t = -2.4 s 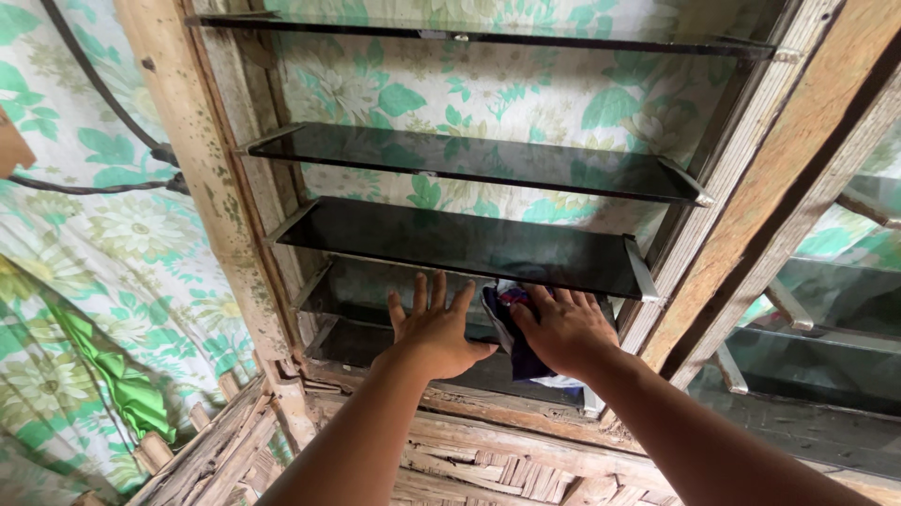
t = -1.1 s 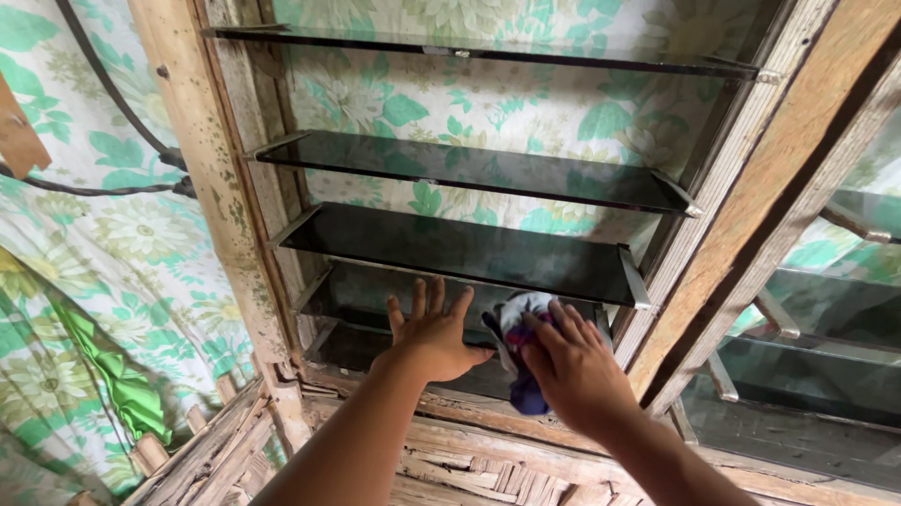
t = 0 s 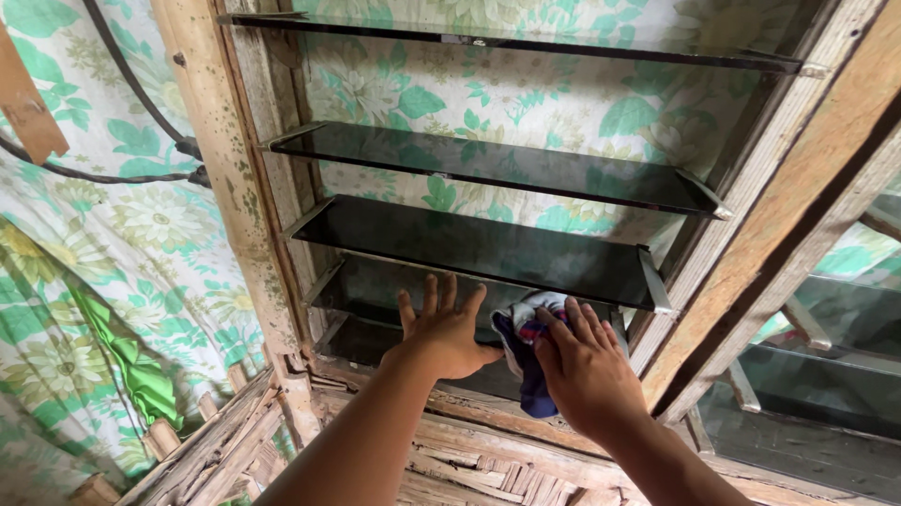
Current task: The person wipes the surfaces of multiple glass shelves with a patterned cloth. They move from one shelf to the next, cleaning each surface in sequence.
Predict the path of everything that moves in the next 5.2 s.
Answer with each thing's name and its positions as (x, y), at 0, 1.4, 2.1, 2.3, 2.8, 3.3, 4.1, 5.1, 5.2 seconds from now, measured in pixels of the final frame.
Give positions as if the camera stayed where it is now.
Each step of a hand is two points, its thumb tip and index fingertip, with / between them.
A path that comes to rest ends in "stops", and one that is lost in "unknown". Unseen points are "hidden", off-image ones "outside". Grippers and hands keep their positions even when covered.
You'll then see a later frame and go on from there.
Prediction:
patterned blue, red and grey cloth: (531, 346) (533, 337) (523, 330) (503, 325) (526, 331) (478, 321) (467, 319) (374, 295) (378, 297)
left hand: (500, 356)/(477, 285) (502, 362)/(477, 284) (502, 363)/(473, 285) (484, 362)/(473, 284) (575, 316)/(567, 301) (496, 292)/(481, 263) (501, 300)/(493, 270) (412, 270)/(397, 255) (413, 270)/(400, 254)
right hand: (542, 342)/(548, 309) (534, 322)/(540, 292) (519, 332)/(515, 296) (501, 329)/(500, 295) (582, 335)/(590, 294) (552, 350)/(571, 301) (561, 363)/(566, 304) (554, 353)/(569, 305) (551, 353)/(567, 304)

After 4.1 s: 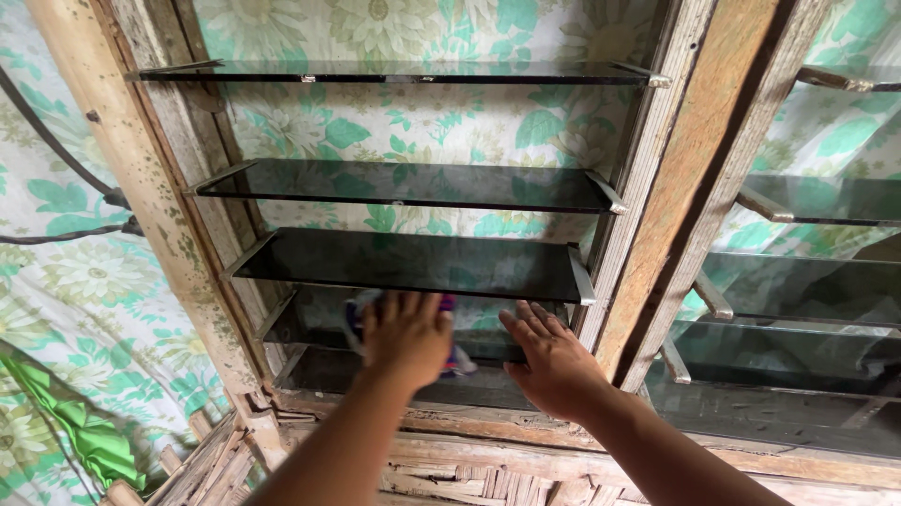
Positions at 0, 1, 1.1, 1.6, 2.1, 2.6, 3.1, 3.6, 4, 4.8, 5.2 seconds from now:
patterned blue, red and grey cloth: (412, 335) (322, 323) (327, 323) (382, 336) (350, 331) (440, 338) (421, 336) (481, 339) (421, 335) (457, 343) (430, 340)
left hand: (443, 313)/(434, 284) (357, 294)/(343, 280) (358, 294)/(345, 279) (439, 334)/(422, 301) (397, 302)/(376, 280) (504, 337)/(493, 305) (471, 318)/(461, 292) (533, 338)/(529, 308) (450, 308)/(435, 281) (498, 323)/(491, 295) (477, 318)/(462, 287)
right hand: (505, 366)/(506, 309) (498, 357)/(509, 309) (495, 358)/(506, 308) (491, 360)/(505, 311) (494, 364)/(503, 310) (519, 374)/(519, 318) (561, 384)/(549, 342) (567, 376)/(545, 337) (567, 384)/(549, 343) (580, 382)/(553, 340) (586, 383)/(554, 336)

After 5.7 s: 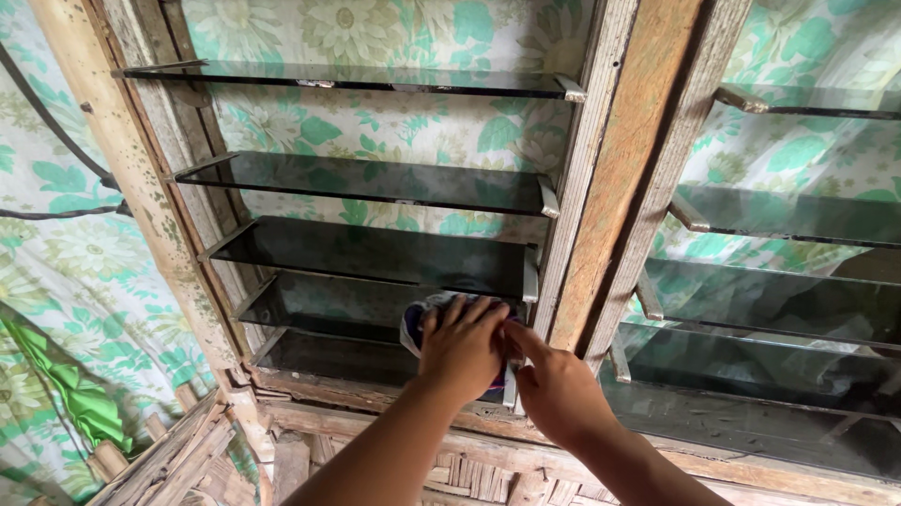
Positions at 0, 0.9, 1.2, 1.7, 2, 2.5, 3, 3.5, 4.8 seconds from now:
patterned blue, red and grey cloth: (450, 333) (444, 331) (411, 331) (384, 322) (328, 322) (301, 314) (386, 329) (395, 324) (505, 357)
left hand: (501, 337)/(505, 305) (506, 343)/(501, 312) (451, 308)/(441, 282) (424, 308)/(412, 276) (371, 306)/(356, 278) (343, 295)/(328, 282) (430, 312)/(422, 281) (443, 306)/(433, 282) (520, 332)/(508, 326)
right hand: (527, 371)/(510, 323) (507, 341)/(507, 311) (481, 350)/(477, 321) (453, 353)/(468, 320) (436, 352)/(454, 310) (429, 359)/(449, 311) (448, 385)/(458, 309) (483, 393)/(487, 323) (532, 399)/(546, 349)

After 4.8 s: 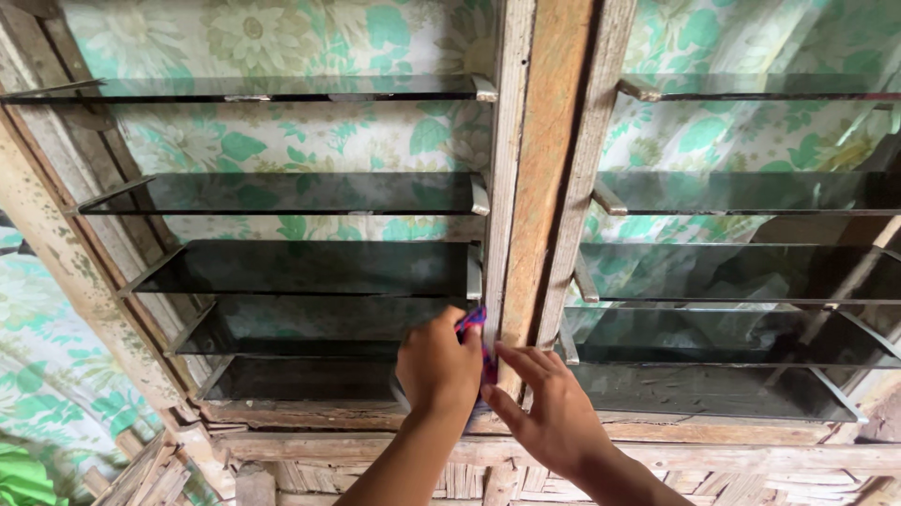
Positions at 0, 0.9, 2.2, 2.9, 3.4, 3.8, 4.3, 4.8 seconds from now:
patterned blue, red and grey cloth: (462, 354) (574, 380) (684, 367) (667, 347) (720, 333) (688, 342) (672, 343) (668, 341)
left hand: (474, 328)/(462, 323) (534, 309)/(559, 329) (649, 343)/(614, 327) (614, 340)/(617, 311) (663, 366)/(610, 293) (638, 360)/(615, 292) (642, 359)/(611, 307) (631, 362)/(614, 295)
right hand: (489, 393)/(500, 342) (566, 377)/(567, 338) (683, 341)/(678, 351) (645, 322)/(672, 313) (717, 321)/(739, 322) (669, 329)/(679, 323) (691, 309)/(720, 307) (653, 318)/(666, 305)

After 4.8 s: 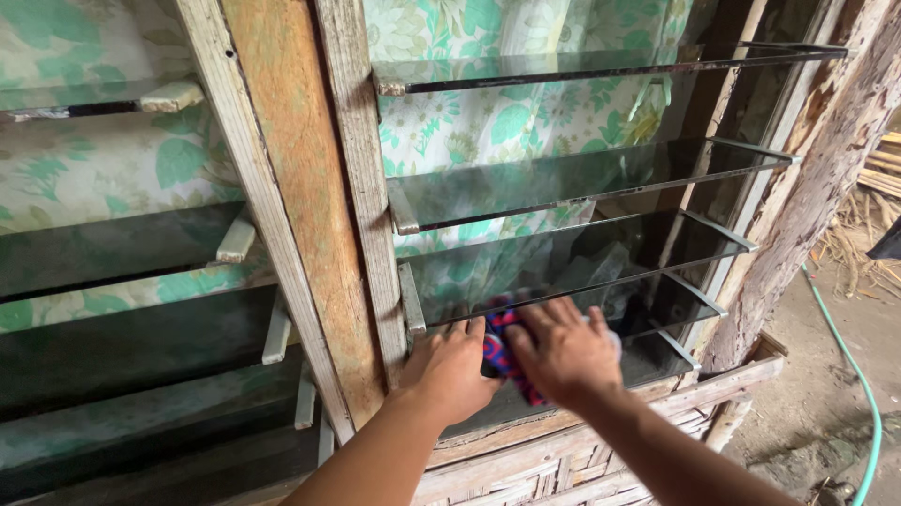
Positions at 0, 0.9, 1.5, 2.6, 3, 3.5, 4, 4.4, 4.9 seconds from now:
patterned blue, red and grey cloth: (535, 351) (564, 344) (548, 350) (574, 337) (606, 326) (544, 348) (625, 326) (548, 347) (628, 322)
left hand: (502, 383)/(477, 312) (518, 382)/(480, 312) stops
right hand: (515, 331)/(528, 311) (547, 321)/(552, 304) (519, 328)/(535, 298) (546, 322)/(559, 296) (575, 303)/(590, 285) (514, 334)/(514, 306) (586, 300)/(594, 283) (514, 328)/(524, 301) (593, 295)/(607, 280)

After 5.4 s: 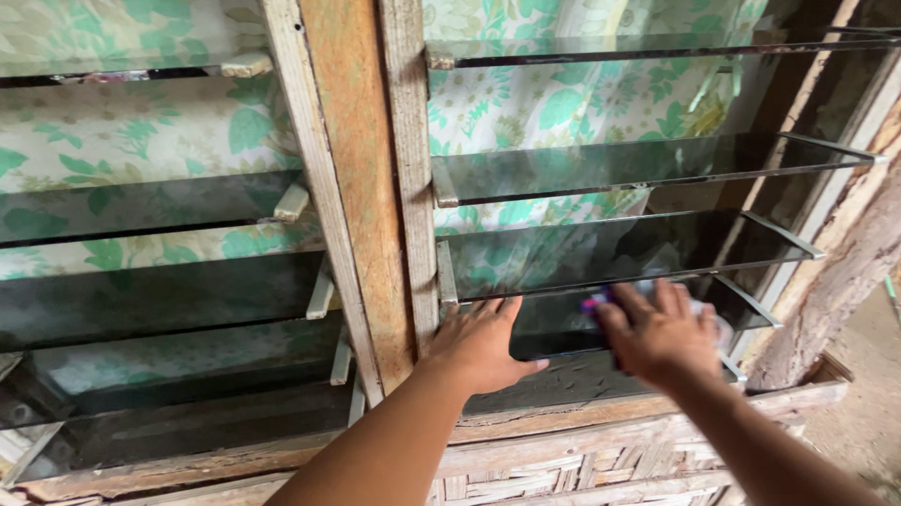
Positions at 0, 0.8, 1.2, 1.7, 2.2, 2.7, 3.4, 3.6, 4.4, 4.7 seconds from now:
patterned blue, red and grey cloth: (650, 323) (710, 320) (638, 331) (681, 319) (612, 332) (676, 318) (575, 337) (585, 337) (531, 329) (505, 339)
left hand: (544, 370)/(512, 292) (541, 368)/(509, 286) (543, 370)/(510, 288) (539, 371)/(511, 290) (543, 371)/(510, 291) (540, 372)/(510, 288) (534, 373)/(517, 295) (548, 392)/(521, 281) (606, 324)/(591, 288) (559, 326)/(540, 293)
right hand: (604, 306)/(622, 280) (673, 294)/(695, 271) (581, 311)/(600, 289) (635, 296)/(652, 273) (553, 312)/(574, 284) (625, 297)/(644, 270) (601, 298)/(591, 300) (664, 322)/(642, 281) (660, 333)/(653, 283) (664, 337)/(660, 284)

